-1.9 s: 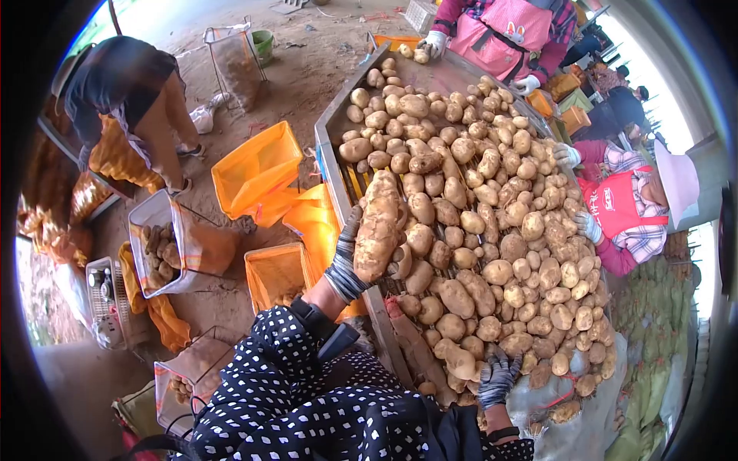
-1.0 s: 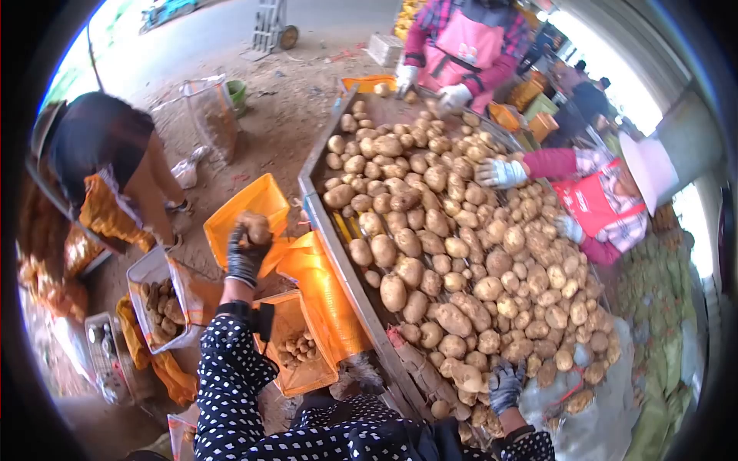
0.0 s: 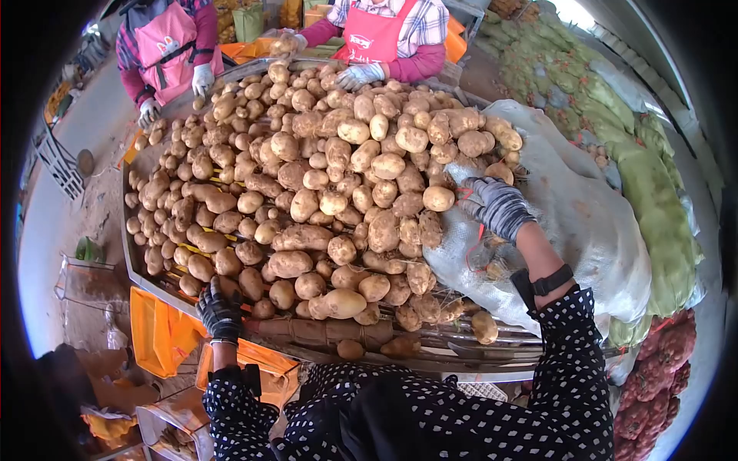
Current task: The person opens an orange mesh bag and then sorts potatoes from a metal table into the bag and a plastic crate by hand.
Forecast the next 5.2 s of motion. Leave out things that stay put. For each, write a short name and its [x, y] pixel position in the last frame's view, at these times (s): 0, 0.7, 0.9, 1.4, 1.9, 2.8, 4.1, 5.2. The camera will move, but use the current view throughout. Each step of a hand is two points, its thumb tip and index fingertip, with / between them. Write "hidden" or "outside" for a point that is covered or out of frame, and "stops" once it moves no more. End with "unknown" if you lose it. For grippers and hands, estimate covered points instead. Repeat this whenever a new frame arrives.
oblong brown potato: hidden hidden hidden hidden hidden [259, 243] [155, 254] hidden
left hand: [236, 294]/[214, 278] [236, 291]/[213, 278] [236, 291]/[213, 278] [238, 295]/[213, 279] [241, 305]/[213, 276] [243, 302]/[214, 274] [134, 264]/[147, 241] [173, 427]/[173, 426]
right hand: [462, 205]/[469, 183] [364, 208]/[366, 181] [410, 222]/[414, 199] [360, 273]/[358, 245] [338, 257]/[342, 241] [349, 140]/[355, 114] [352, 139]/[357, 110] [361, 142]/[359, 114]

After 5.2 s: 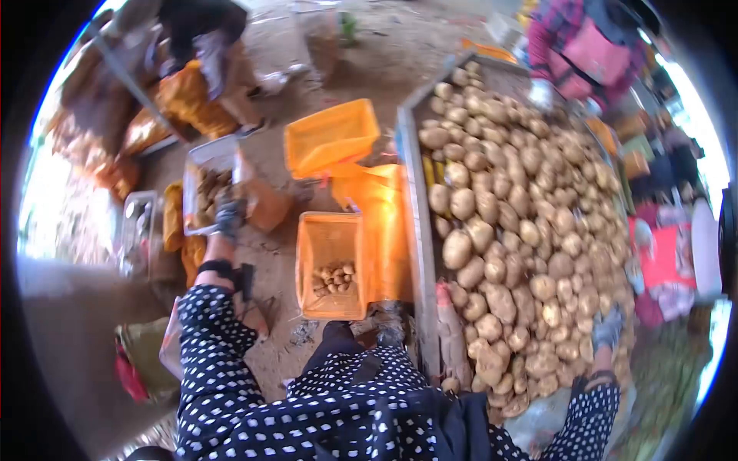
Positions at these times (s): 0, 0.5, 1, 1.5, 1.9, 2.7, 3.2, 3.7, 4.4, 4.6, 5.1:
long muddy potato: [524, 307] [524, 307] [524, 307] [524, 307] [530, 296] [546, 267] [513, 257] [550, 302] [523, 315] [507, 292] hidden
left hand: [243, 202]/[244, 201] [504, 264]/[522, 246] [511, 248]/[527, 241] [534, 256]/[545, 247] [519, 311]/[527, 299] [545, 231]/[561, 248] [510, 226]/[532, 233] [543, 263]/[552, 278] [527, 325]/[530, 307] [504, 275]/[514, 282] [392, 166]/[387, 157]
right hand: [598, 313]/[616, 302] [581, 334]/[610, 318] [582, 331]/[608, 316] [583, 330]/[608, 316] [583, 332]/[609, 317] [585, 331]/[610, 317] [584, 331]/[610, 317] [530, 318]/[573, 290] [567, 280]/[555, 277] [580, 272]/[570, 267] [521, 331]/[537, 317]

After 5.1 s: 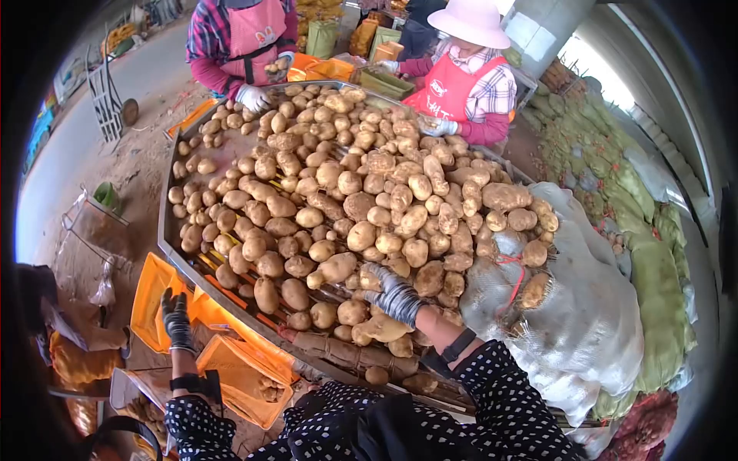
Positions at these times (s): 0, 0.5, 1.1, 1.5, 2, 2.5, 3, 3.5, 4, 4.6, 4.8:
large broad muddy potato: hidden hidden hidden hidden hidden hidden [358, 204] [344, 253] [327, 298] [263, 303] [250, 313]
left hand: [182, 293]/[177, 289] [264, 291]/[250, 275] [261, 289]/[249, 277] [262, 287]/[252, 279] [258, 288]/[250, 278] [261, 290]/[253, 280] [258, 285]/[251, 276] [326, 258]/[329, 238] [314, 292]/[314, 273] [226, 288]/[259, 272] [216, 301]/[246, 287]
right hand: [365, 291]/[369, 265] [431, 167]/[441, 150] [401, 188]/[419, 172] [340, 273]/[338, 248] [350, 195]/[359, 171] [346, 207]/[339, 202] [364, 208]/[364, 185] [361, 223]/[356, 213] [312, 257]/[309, 258] [482, 267]/[491, 249] [492, 293]/[503, 269]

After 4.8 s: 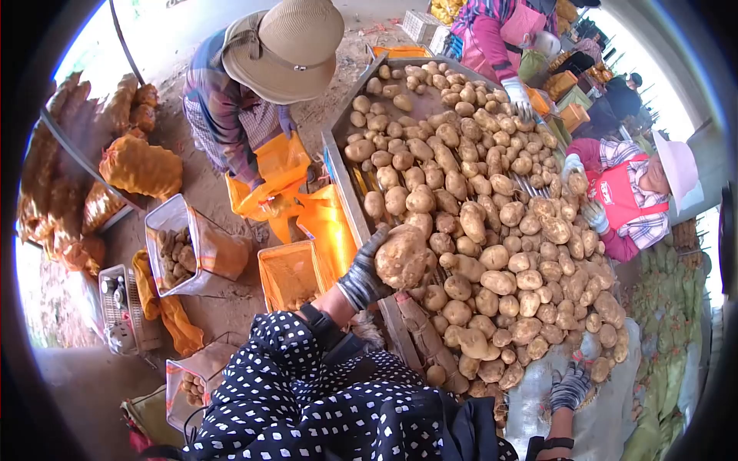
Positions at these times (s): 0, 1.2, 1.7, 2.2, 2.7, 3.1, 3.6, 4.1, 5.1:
large thick oblong potato: [609, 309] [609, 309] [609, 309] [609, 309] [605, 306] [600, 300] [597, 305] [515, 263] [437, 267]
left hand: [380, 223]/[412, 232] [357, 192]/[356, 176] [460, 326]/[468, 315] [482, 308]/[493, 296] [476, 315]/[483, 302] [459, 304]/[470, 289] [453, 310]/[462, 295] [534, 295]/[532, 273] [427, 249]/[446, 246]
right hand: [556, 374]/[574, 363] [586, 384]/[601, 382] [583, 384]/[597, 382] [585, 382]/[599, 380] [612, 322]/[630, 303] [600, 309]/[620, 296] [605, 315]/[614, 305] [539, 289]/[541, 268] [451, 260]/[462, 230]

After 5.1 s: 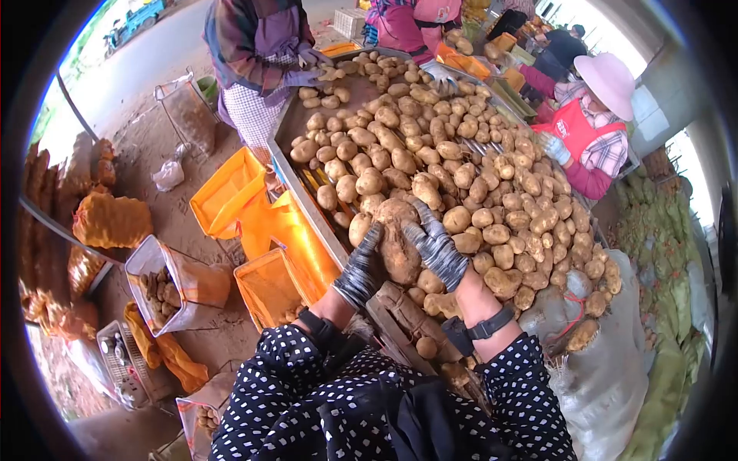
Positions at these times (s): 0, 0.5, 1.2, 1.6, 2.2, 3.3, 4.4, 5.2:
large thick oblong potato: [398, 240] [390, 240] [181, 267] hidden hidden hidden hidden hidden
smooth tan potato: hidden hidden hidden hidden hidden hidden [439, 233] [481, 235]
left hand: [375, 221]/[397, 216] [355, 214]/[393, 213] [179, 273]/[188, 266] [276, 218]/[269, 204] [398, 257]/[413, 234] [429, 229]/[443, 205] [420, 239]/[432, 222] [481, 242]/[480, 222]
right hand: [402, 226]/[408, 197] [403, 235]/[400, 207] [415, 258]/[413, 239] [508, 336]/[524, 315] [531, 319]/[544, 301] [489, 198]/[502, 182] [539, 259]/[543, 239] [498, 226]/[492, 213]

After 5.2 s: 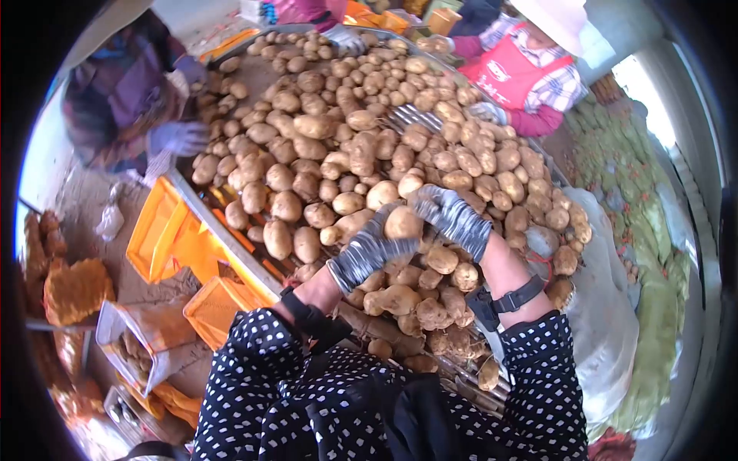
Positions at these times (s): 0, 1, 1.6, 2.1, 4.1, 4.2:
smooth tan potato: [404, 226] [175, 273] hidden hidden hidden hidden
left hand: [404, 237]/[401, 207] [157, 263]/[166, 257] [369, 236]/[374, 208] [367, 237]/[367, 204] [140, 242]/[154, 242] [168, 227]/[177, 218]
right hand: [421, 212]/[415, 194] [453, 253]/[458, 243] [435, 293]/[459, 260] [436, 286]/[460, 258] [439, 285]/[464, 262] [438, 284]/[460, 257]

